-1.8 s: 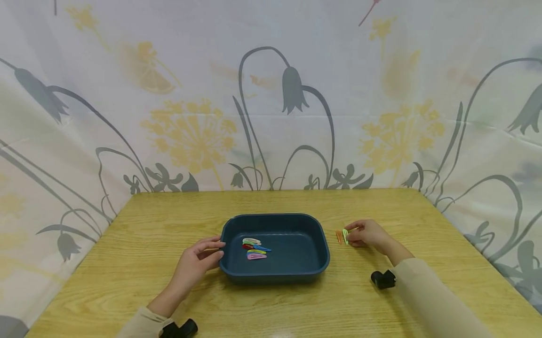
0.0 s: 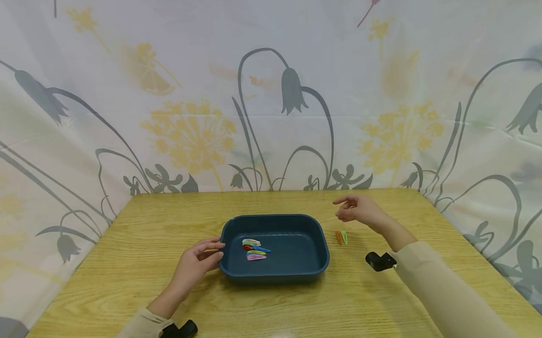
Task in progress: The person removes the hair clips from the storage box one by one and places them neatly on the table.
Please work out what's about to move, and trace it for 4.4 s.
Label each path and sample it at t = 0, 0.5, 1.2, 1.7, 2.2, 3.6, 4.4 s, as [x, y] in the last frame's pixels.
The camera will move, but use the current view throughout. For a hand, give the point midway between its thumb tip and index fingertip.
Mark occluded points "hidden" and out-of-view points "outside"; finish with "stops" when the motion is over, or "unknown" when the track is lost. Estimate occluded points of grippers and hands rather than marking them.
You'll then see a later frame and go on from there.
right hand: [337, 207] [322, 205] [300, 205] [283, 210] [274, 220] [262, 248] [263, 246]

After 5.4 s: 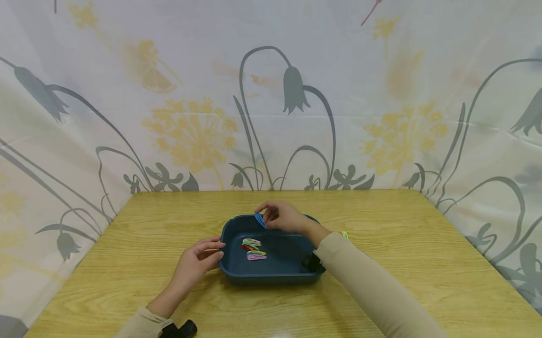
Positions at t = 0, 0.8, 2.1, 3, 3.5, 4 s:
blue hair clip: [260, 220] [279, 202] [325, 201] [347, 215] [352, 224] [353, 232]
right hand: [263, 220] [281, 202] [325, 200] [348, 212] [354, 221] [354, 229]

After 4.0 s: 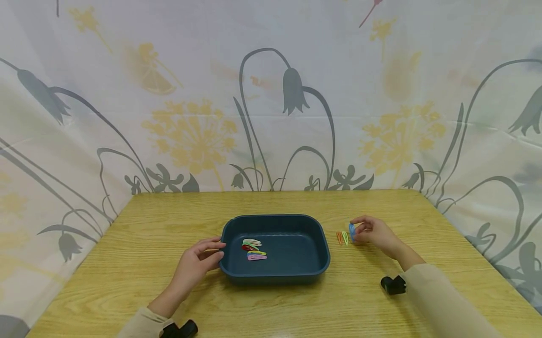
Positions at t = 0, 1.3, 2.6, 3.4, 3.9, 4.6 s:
right hand: [353, 229] [351, 235] [336, 214] [317, 207] [296, 208] [273, 218]

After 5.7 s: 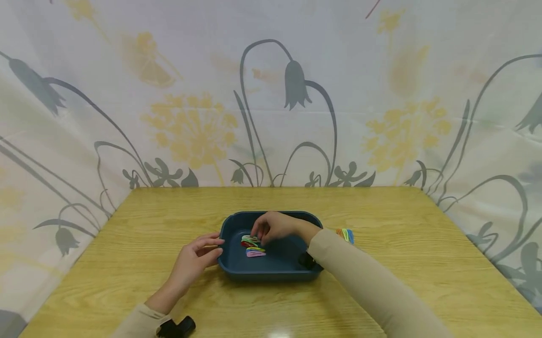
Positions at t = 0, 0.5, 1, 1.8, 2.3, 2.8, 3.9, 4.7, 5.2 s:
yellow hair clip: [256, 249] [256, 249] [254, 247] [256, 245] [256, 244] [255, 235] [277, 204] [303, 197] [317, 198]
right hand: [260, 239] [259, 246] [258, 245] [260, 243] [259, 242] [258, 235] [280, 204] [305, 197] [320, 198]

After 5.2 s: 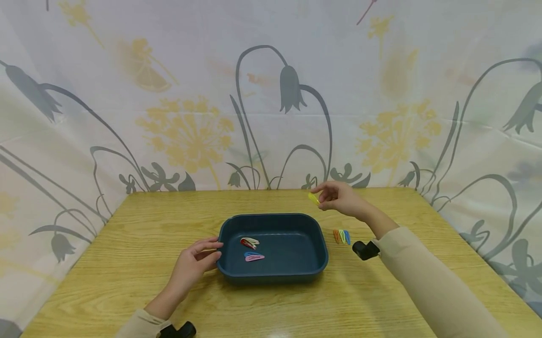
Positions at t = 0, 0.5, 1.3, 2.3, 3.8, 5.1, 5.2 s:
yellow hair clip: [313, 199] [326, 200] [345, 214] [354, 233] stops
right hand: [317, 199] [329, 200] [346, 211] [355, 228] [353, 216] [316, 200] [312, 200]

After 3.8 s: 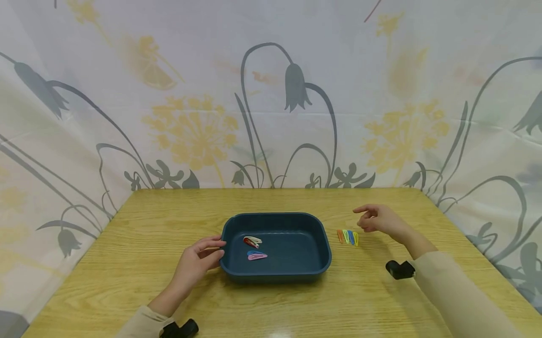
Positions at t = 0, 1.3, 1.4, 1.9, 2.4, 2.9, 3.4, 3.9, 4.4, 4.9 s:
pink hair clip: [257, 256] [257, 256] [257, 256] [257, 256] [257, 256] [257, 256] [257, 256] [255, 257] [255, 250] [256, 229]
right hand: [357, 216] [320, 199] [316, 200] [295, 203] [274, 212] [258, 228] [260, 246] [258, 252] [257, 249] [256, 229]

